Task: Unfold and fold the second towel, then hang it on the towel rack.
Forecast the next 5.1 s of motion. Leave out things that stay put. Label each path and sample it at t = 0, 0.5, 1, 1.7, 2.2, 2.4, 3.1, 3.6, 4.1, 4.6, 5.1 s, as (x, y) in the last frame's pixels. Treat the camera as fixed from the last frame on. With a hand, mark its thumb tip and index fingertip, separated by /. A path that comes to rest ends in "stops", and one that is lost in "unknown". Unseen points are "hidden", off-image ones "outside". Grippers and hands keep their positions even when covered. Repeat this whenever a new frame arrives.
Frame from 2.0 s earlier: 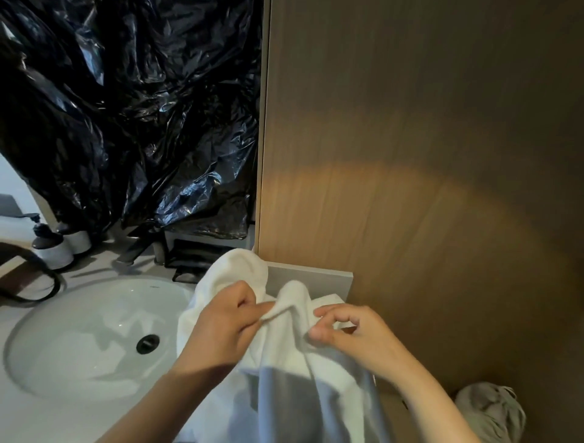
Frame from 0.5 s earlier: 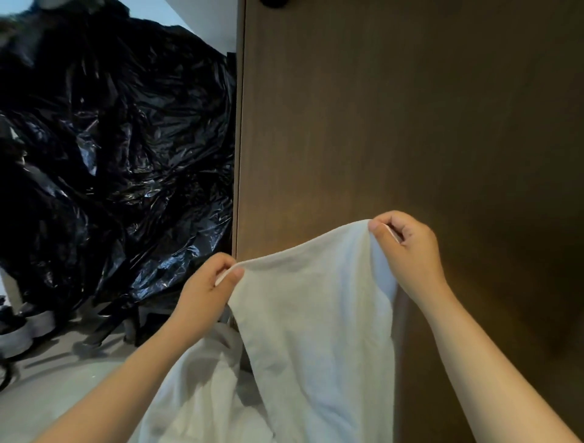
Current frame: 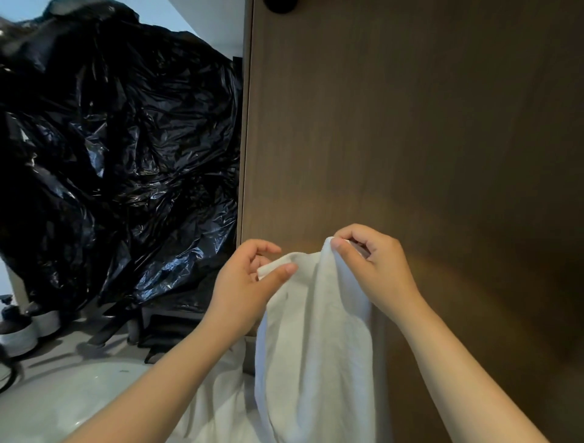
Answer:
white towel: (319, 347) (327, 356) (304, 329) (325, 333) (315, 337) (309, 326) (310, 356) (306, 338) (312, 344) (314, 373) (305, 373)
left hand: (294, 262)/(282, 253) (324, 281)/(327, 273) (247, 217)/(248, 225) (311, 251)/(319, 226) (305, 248)/(306, 252) (276, 217)/(278, 223) (308, 268)/(309, 235) (274, 228)/(281, 234) (302, 265)/(309, 249) (337, 302)/(347, 290) (307, 288)/(307, 274)
right hand: (336, 239)/(331, 247) (326, 249)/(319, 254) (340, 271)/(333, 279) (326, 230)/(325, 238) (319, 235)/(317, 238) (321, 254)/(322, 260) (324, 261)/(318, 267) (346, 281)/(346, 295) (367, 291)/(360, 303) (344, 299)/(340, 308) (361, 309)/(355, 289)

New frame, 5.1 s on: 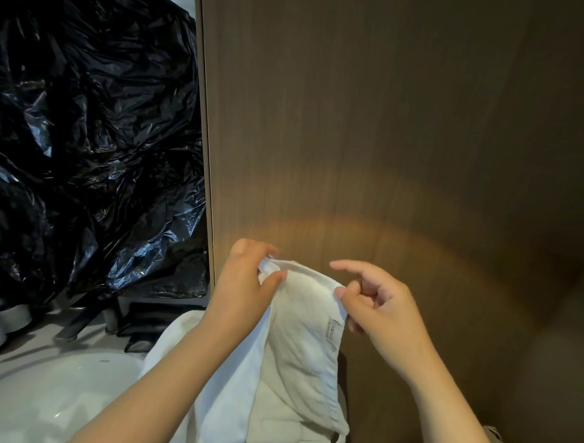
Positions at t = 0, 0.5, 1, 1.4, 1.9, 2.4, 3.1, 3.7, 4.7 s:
white towel: (278, 361) (270, 385) (263, 390) (267, 387) (266, 390) (257, 373) (267, 257) (248, 243) (248, 273)
left hand: (281, 269)/(280, 254) (256, 303)/(256, 303) (277, 304)/(277, 293) (283, 305)/(286, 295) (286, 319)/(283, 293) (273, 297)/(272, 269) (256, 142)/(259, 120) (228, 108)/(229, 92) (236, 143)/(239, 129)
right hand: (338, 289)/(331, 268) (318, 317)/(311, 307) (289, 321)/(295, 317) (286, 309)/(290, 306) (286, 310)/(287, 308) (278, 286)/(284, 288) (286, 171)/(290, 187) (321, 211)/(350, 238) (289, 247)/(284, 204)

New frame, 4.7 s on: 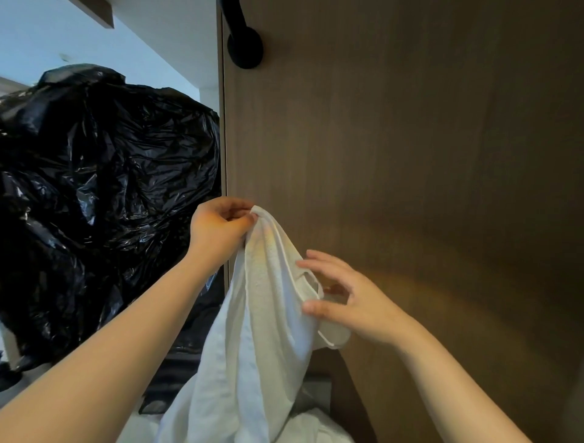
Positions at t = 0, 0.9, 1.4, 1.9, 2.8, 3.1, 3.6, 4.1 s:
white towel: (263, 329) (281, 326) (307, 315) (302, 320) (312, 398) (315, 406) (325, 390) (320, 378)
left hand: (251, 215)/(253, 203) (222, 208)/(221, 202) (222, 213)/(223, 204) (221, 213)/(220, 206) (306, 326)/(306, 312) (308, 337)/(310, 333) (285, 374)/(262, 400) (253, 304)/(255, 316)
right hand: (297, 305)/(292, 266) (377, 277)/(374, 298) (406, 231)/(414, 238) (394, 235)/(404, 237) (326, 304)/(323, 316) (319, 312)/(319, 325) (358, 274)/(351, 284) (399, 267)/(391, 276)

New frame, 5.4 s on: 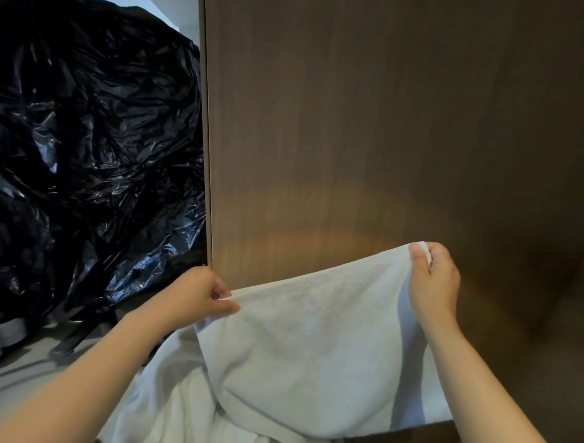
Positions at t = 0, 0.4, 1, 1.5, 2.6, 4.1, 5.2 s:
white towel: (324, 352) (326, 360) (329, 355) (316, 345) (355, 360) (369, 345) (321, 342)
left hand: (240, 308)/(229, 314) (223, 304)/(218, 308) (233, 285)/(230, 280) (329, 258)/(319, 248) (340, 291)/(338, 281) (254, 262)/(248, 277) (157, 202)/(170, 201)
right hand: (419, 244)/(414, 243) (421, 253)/(418, 252) (421, 268)/(421, 270) (360, 269)/(357, 247) (366, 253)/(363, 265) (478, 235)/(468, 254) (507, 234)/(486, 252)

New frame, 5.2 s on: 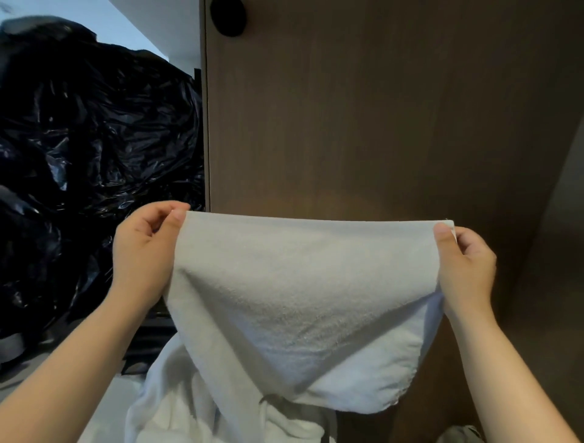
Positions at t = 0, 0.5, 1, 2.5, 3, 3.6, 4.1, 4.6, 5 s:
white towel: (308, 311) (293, 360) (278, 364) (256, 383) (261, 380) (263, 381) (262, 386) (262, 386) (247, 352)
left hand: (178, 206)/(188, 205) (182, 248)/(189, 246) (197, 278)/(202, 276) (250, 324)/(250, 318) (257, 321)/(258, 313) (263, 332)/(264, 315) (260, 326)/(259, 314) (262, 328)/(257, 310) (227, 282)/(229, 263)
right hand: (443, 222)/(432, 238) (410, 259)/(404, 276) (366, 288)/(364, 299) (260, 329)/(267, 324) (270, 326)/(266, 321) (272, 325)/(271, 321) (278, 324)/(276, 323) (271, 321)/(272, 318) (292, 304)/(297, 304)

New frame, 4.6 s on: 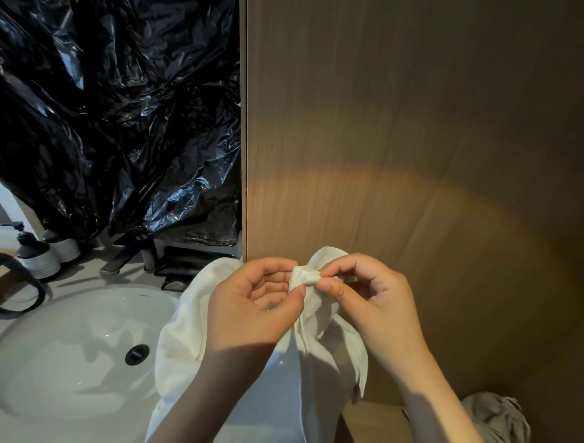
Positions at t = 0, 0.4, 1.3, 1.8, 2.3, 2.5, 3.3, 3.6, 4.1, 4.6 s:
white towel: (299, 365) (283, 317) (291, 177) (329, 227) (370, 247) (385, 245) (381, 289) (417, 279) (409, 294) (400, 289)
left hand: (304, 290)/(300, 267) (263, 224)/(267, 198) (210, 31)/(213, 3) (328, 74)/(325, 54) (341, 183)/(340, 192) (345, 217)/(332, 239) (308, 311)/(294, 309) (324, 337)/(293, 340) (296, 308)/(252, 311) (269, 268)/(260, 276)
right hand: (318, 284)/(320, 280) (348, 264)/(353, 263) (371, 53)/outside (355, 73)/(352, 91) (368, 103)/(372, 127) (415, 78)/(415, 104) (465, 132)/(460, 147) (493, 141)/(487, 154) (530, 182)/(514, 190) (541, 194)/(524, 206)

